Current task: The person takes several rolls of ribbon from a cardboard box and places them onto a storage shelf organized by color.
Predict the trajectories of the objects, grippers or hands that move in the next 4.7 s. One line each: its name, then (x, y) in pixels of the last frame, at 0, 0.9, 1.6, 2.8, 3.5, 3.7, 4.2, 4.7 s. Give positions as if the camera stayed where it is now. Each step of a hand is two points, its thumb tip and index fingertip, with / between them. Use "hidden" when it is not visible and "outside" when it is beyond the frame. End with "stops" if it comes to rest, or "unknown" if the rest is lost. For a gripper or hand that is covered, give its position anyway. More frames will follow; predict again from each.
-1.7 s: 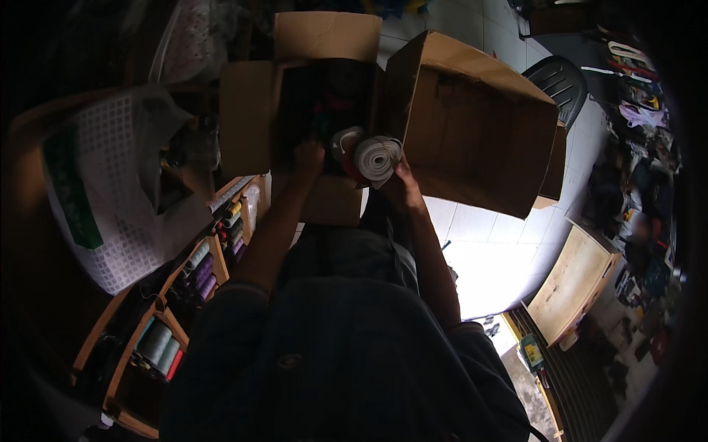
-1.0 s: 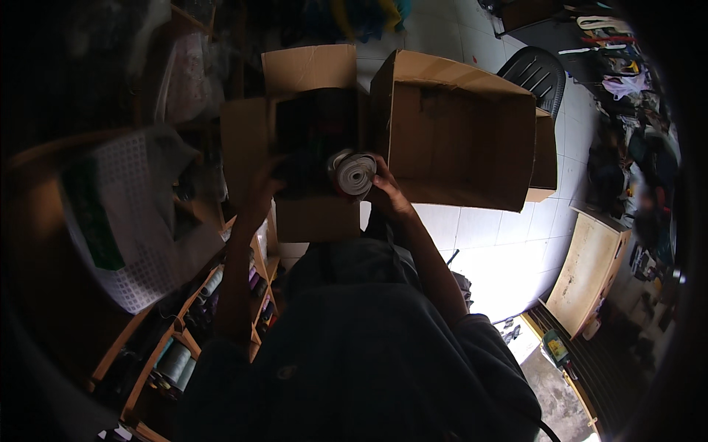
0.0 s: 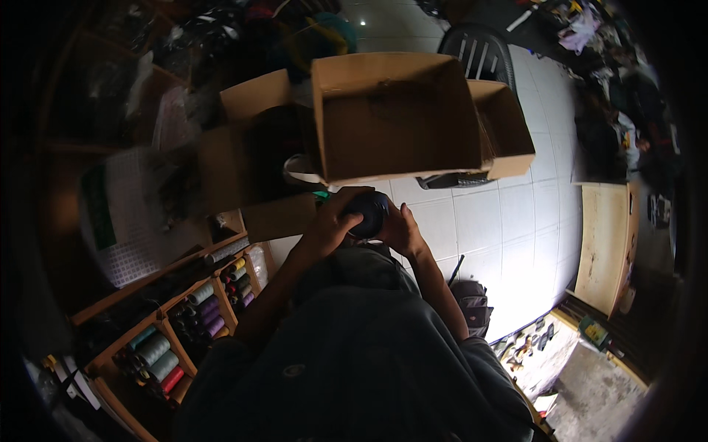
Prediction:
stack of red and olive ribbon rolls: hidden (551, 269) (602, 208) (628, 83) hidden hidden hidden hidden
navy ribbon roll: (366, 212) (561, 262) (607, 196) (627, 67) hidden hidden hidden hidden
left hand: (361, 218)/(369, 190) (579, 255)/(570, 259) (598, 181)/(595, 182) (633, 73)/(624, 58) unknown
right hand: (405, 204)/(368, 196) (566, 277)/(549, 251) (621, 220)/(614, 206) (625, 88)/(624, 70) unknown

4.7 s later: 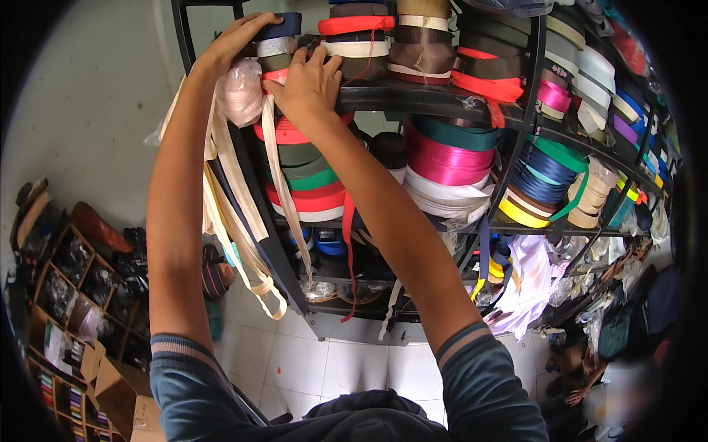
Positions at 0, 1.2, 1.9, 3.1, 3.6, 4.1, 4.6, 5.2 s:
navy ribbon roll: (278, 25) hidden (389, 136) stops
white ribbon roll: (277, 46) hidden hidden (385, 156) (390, 159) stops
dark brown ribbon roll: (387, 149) (385, 140) (482, 150) (414, 129) (417, 129) (407, 123) (398, 120) (388, 120)
left hand: (276, 15)/(279, 18) (286, 14)/outside (405, 160)/(392, 120) (398, 158)/(376, 126) (393, 147)/(377, 123) (394, 138)/(380, 123) (393, 136)/(380, 123) (389, 122)/(380, 113)
right hand: (270, 84)/(306, 50) (377, 150)/(390, 125) (471, 162)/(491, 133) (395, 129)/(424, 117) (407, 119)/(417, 120) (403, 113)/(416, 106) (403, 111)/(403, 106) (399, 114)/(393, 107)

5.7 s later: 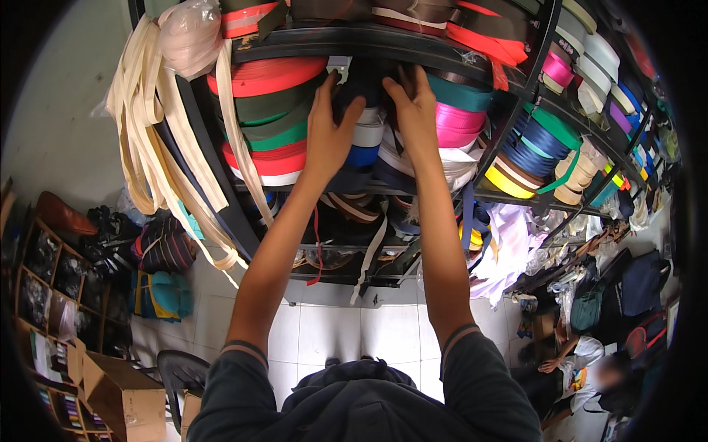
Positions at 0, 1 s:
stack of red and olive ribbon rolls: (250, 19) (230, 18)
left hand: (358, 101)/(336, 72) (300, 384)/(294, 376)
right hand: (387, 77)/(401, 55) (234, 25)/outside

